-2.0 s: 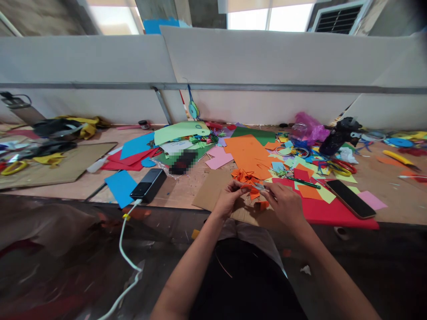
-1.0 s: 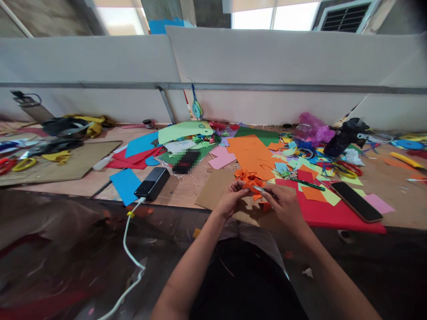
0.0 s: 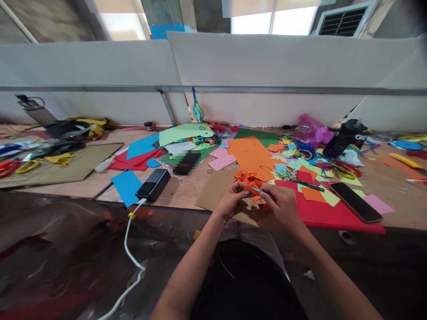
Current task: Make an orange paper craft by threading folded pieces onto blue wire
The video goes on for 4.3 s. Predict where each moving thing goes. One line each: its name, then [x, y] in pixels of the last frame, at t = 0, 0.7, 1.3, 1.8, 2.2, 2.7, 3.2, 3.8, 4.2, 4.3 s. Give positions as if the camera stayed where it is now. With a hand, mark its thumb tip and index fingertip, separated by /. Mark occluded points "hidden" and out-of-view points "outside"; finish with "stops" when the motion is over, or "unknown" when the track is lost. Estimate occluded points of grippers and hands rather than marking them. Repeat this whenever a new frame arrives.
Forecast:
small metal scissors: [261, 191] [261, 191] [263, 189] [263, 191] [267, 189] [277, 178] stops
right hand: [261, 192]/[260, 192] [260, 192]/[259, 193] [262, 191]/[259, 191] [261, 193]/[259, 195] [265, 189]/[261, 192] [275, 186]/[271, 182] [267, 195]/[266, 194] [266, 190]/[262, 190] stops

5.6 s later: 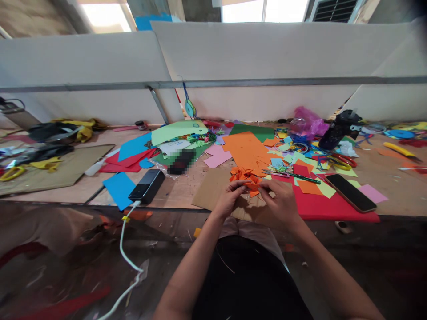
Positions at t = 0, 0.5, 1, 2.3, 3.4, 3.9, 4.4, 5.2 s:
left hand: [248, 186]/[249, 182] [249, 187]/[251, 181] [249, 186]/[252, 182] [251, 189]/[252, 186] [248, 185]/[242, 181] [242, 180]/[249, 182] stops
right hand: [260, 187]/[258, 188] [259, 188]/[256, 188] [259, 186]/[258, 188] [258, 187]/[257, 190] [257, 187]/[256, 185] [251, 185]/[252, 188] [252, 185]/[251, 190] [258, 189]/[254, 190]

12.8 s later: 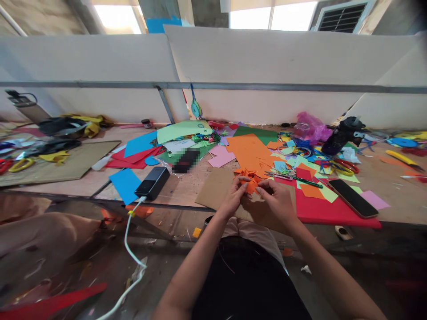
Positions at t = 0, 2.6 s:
right hand: [257, 187]/[258, 189] [253, 188]/[256, 198]

